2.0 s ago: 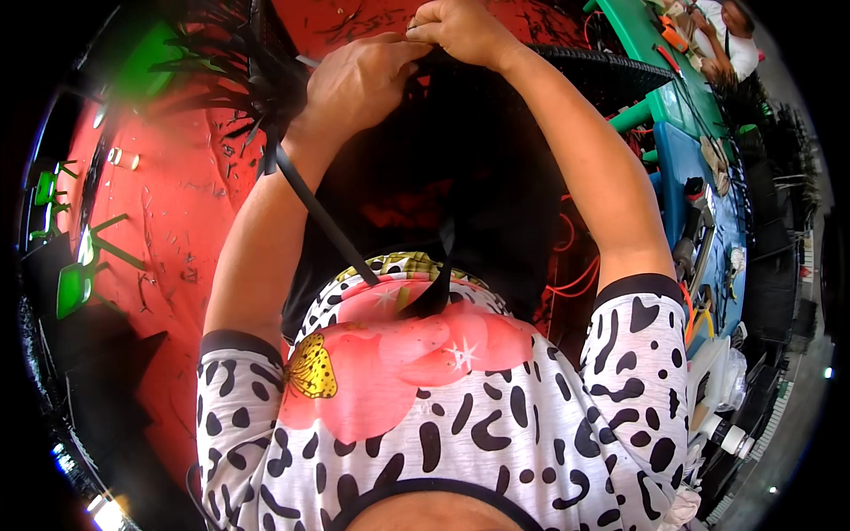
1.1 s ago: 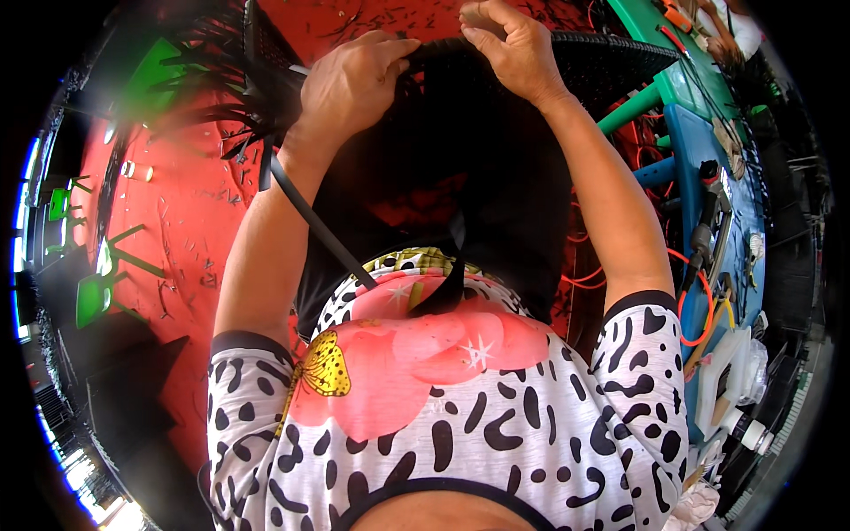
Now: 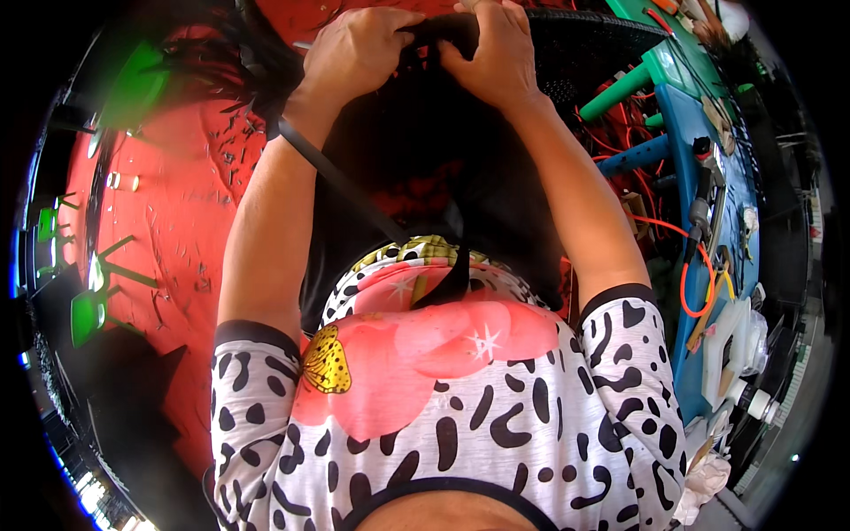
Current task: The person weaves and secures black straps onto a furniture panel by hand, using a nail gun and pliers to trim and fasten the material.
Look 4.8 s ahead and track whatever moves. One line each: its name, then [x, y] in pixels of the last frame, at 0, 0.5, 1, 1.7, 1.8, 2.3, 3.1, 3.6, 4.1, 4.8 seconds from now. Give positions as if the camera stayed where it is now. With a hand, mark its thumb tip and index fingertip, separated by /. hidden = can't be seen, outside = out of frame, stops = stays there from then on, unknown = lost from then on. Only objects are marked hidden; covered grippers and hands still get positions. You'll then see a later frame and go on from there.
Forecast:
black woven furniture panel: [438, 100] [449, 62] [462, 90] [493, 69] [486, 57] [463, 82] [445, 79] [470, 41] [465, 35] [460, 38]
gray pneumatic nail gun: [705, 183] [705, 183] [705, 183] [705, 183] [705, 183] [696, 183] [546, 113] [457, 112] [465, 112] [474, 118]
left hand: [405, 35]/[415, 16] [378, 10]/outside [366, 10]/outside [389, 16]/[393, 4] [370, 20]/[379, 10] [350, 20]/[363, 7] [389, 23]/[396, 15] [389, 24]/[397, 18] [389, 26]/[390, 22] [391, 32]/[380, 23]
right hand: [448, 38]/outside [593, 165]/[613, 145] [579, 154]/[593, 132] [400, 69]/[409, 25] [424, 77]/[431, 39] [678, 178]/[696, 187] [570, 177]/[579, 106] [524, 167]/[494, 90] [528, 159]/[493, 87] [531, 157]/[497, 87]

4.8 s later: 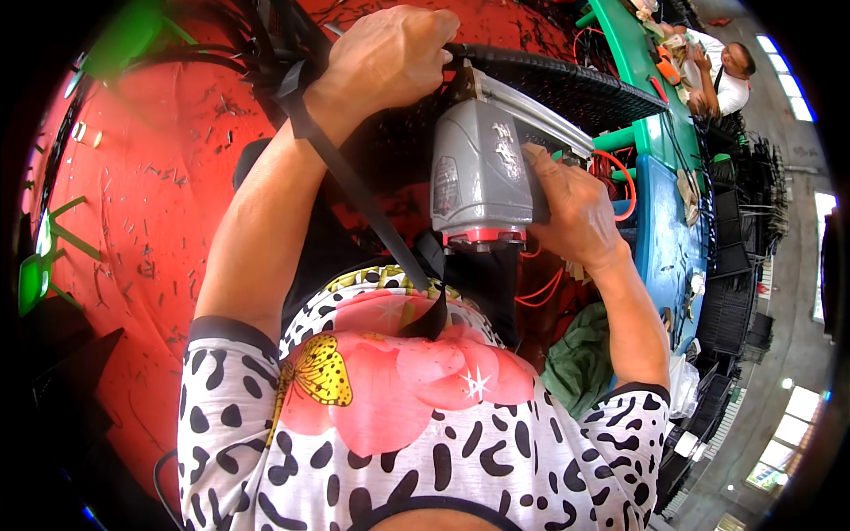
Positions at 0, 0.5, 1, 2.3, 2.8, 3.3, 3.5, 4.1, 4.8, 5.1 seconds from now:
black woven furniture panel: [511, 82] [507, 79] [512, 81] [474, 124] [472, 145] [488, 121] [469, 126] [458, 108] [473, 126] [475, 126]
gray pneumatic nail gun: [494, 162] [484, 161] [492, 171] [579, 229] [750, 351] [728, 300] [676, 269] stops
yellow-handled cutting pliers: [667, 335] [667, 335] [667, 335] [667, 335] [667, 335] [667, 335] [667, 335] [686, 257] [531, 86] [524, 77]
left hand: [444, 50]/[437, 37] [445, 51]/[437, 38] [445, 53]/[441, 40] [430, 53]/[429, 37] [421, 61]/[411, 44] [370, 51]/[364, 41] [363, 49]/[356, 33] [386, 39]/[398, 31] [420, 92]/[437, 95] [425, 98]/[438, 100]
right hand: [531, 208]/[527, 140] [539, 213]/[531, 141] [538, 213]/[528, 142] [573, 245]/[587, 189] [651, 251]/[673, 244] [649, 233]/[671, 236] [658, 298]/[672, 293] [671, 251]/[693, 240] [549, 95]/[552, 44] [547, 72]/[555, 50]

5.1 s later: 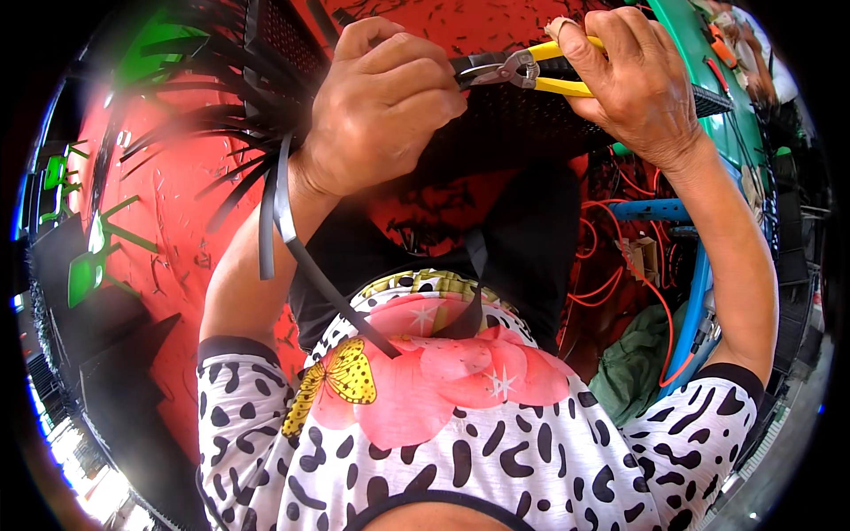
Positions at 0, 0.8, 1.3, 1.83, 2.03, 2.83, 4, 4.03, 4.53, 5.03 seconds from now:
black woven furniture panel: [498, 126] [480, 123] [480, 123] [507, 132] [496, 141] [544, 147] stops
yellow-handled cutting pliers: [525, 69] [743, 305] hidden hidden hidden hidden hidden hidden hidden hidden
black weaving strap: hidden [439, 32] [439, 32] [547, 48] [552, 45] [527, 65] [520, 64] [518, 63] [500, 51] [483, 44]
left hand: [440, 99]/[451, 101] [448, 244]/[452, 240] [471, 224]/[476, 215] [488, 82]/[479, 67] [480, 98]/[460, 73] [508, 109]/[493, 89] [505, 112]/[494, 89] [504, 111]/[493, 89] [484, 100]/[511, 76] [478, 95]/[501, 72]
right hand: [577, 59]/[579, 33] [733, 297]/[754, 302] [513, 91]/[520, 47] [522, 48]/[516, 59] [541, 53]/[521, 71] outside/[519, 37] outside/[511, 22] outside/[509, 20] [475, 18]/[500, 32] [499, 49]/[467, 12]

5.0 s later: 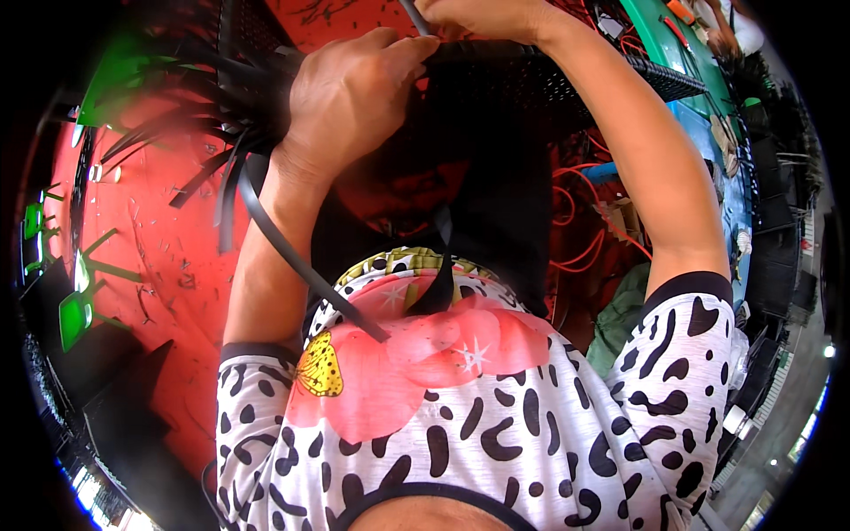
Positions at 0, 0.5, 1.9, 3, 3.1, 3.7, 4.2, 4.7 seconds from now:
black woven furniture panel: [478, 100] [464, 100] [459, 104] [414, 120] [414, 117] [455, 105] [460, 93] [494, 109]
black weaving strap: [417, 19] [415, 23] [420, 48] [415, 71] [415, 71] [410, 44] [398, 40] hidden
left hand: [408, 63]/[428, 35] [388, 63]/[420, 35] [387, 84]/[416, 45] [371, 75]/[399, 38] [371, 75]/[398, 37] [398, 66]/[385, 52] [396, 66]/[385, 45] [380, 54]/[390, 33]
right hand: [429, 18]/outside [423, 11]/[397, 14] [418, 45]/[389, 50] [436, 113]/[441, 113] [440, 106]/[448, 110] [417, 16]/[418, 11] [398, 25]/[390, 17] outside

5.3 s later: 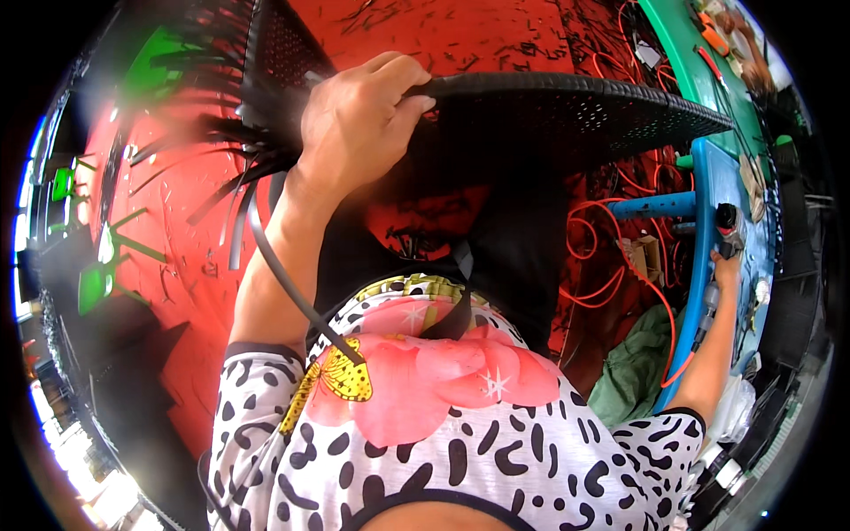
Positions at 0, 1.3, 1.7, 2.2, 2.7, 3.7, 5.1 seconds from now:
black woven furniture panel: [491, 133] [550, 137] [566, 144] [550, 140] [526, 139] [456, 130] [452, 142]
gray pneumatic nail gun: [725, 246] [617, 156] [635, 162] [618, 156] [735, 245] stops
left hand: [425, 93]/[418, 76] [498, 114]/[495, 101] [519, 120]/[508, 111] [503, 124]/[496, 56] [464, 97]/[453, 48] [368, 75]/[370, 25] [346, 93]/[356, 84]
right hand: [713, 249]/[727, 247] [642, 247]/[640, 243] [654, 247]/[667, 261] [634, 222]/[633, 205] [726, 245]/[728, 236] [736, 356]/[736, 368] [739, 303]/[735, 298]

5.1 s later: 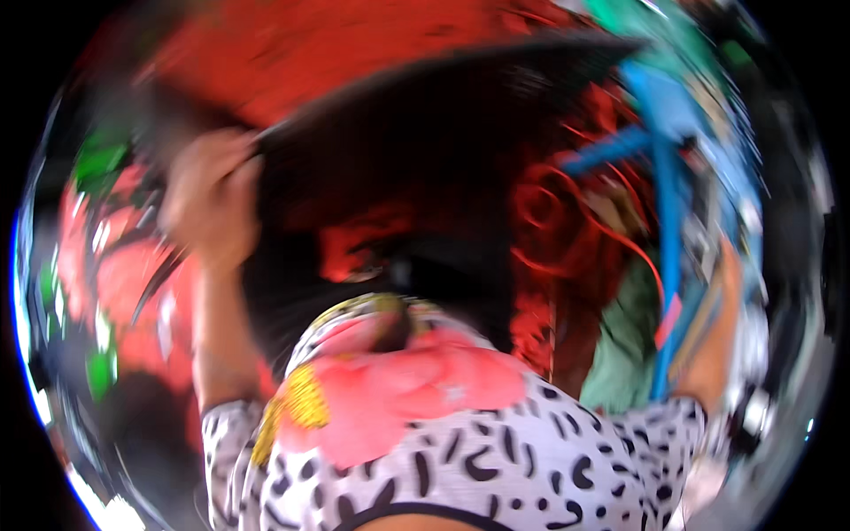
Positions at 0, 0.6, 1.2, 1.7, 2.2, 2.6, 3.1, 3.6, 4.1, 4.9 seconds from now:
black woven furniture panel: [385, 146] [376, 131] [359, 146] [383, 142] [420, 145] [413, 134] [393, 115] stops
yellow-handled cutting pliers: hidden [719, 241] [756, 212] [367, 114] [361, 124] [354, 111] [723, 227] [731, 256] stops
black weaving strap: hidden hidden hidden [288, 131] hidden hidden hidden hidden hidden [257, 119]
left hand: [241, 154]/[245, 146] [210, 165]/[216, 151] [208, 156]/[207, 146] [272, 133]/[270, 124] [312, 141]/[305, 137] [297, 143]/[289, 140] [200, 133]/[202, 119] [171, 134]/[175, 122] [174, 127]/[179, 112] [232, 110]/[235, 99]
right hand: [727, 240]/[721, 235] [716, 243]/[732, 237] [741, 206]/[759, 205] [418, 140]/[393, 70] [410, 143]/[382, 86] [401, 118]/[392, 82] [709, 213]/[729, 217] [743, 256]/[753, 267] [711, 293]/[712, 287] [731, 276]/[731, 258]

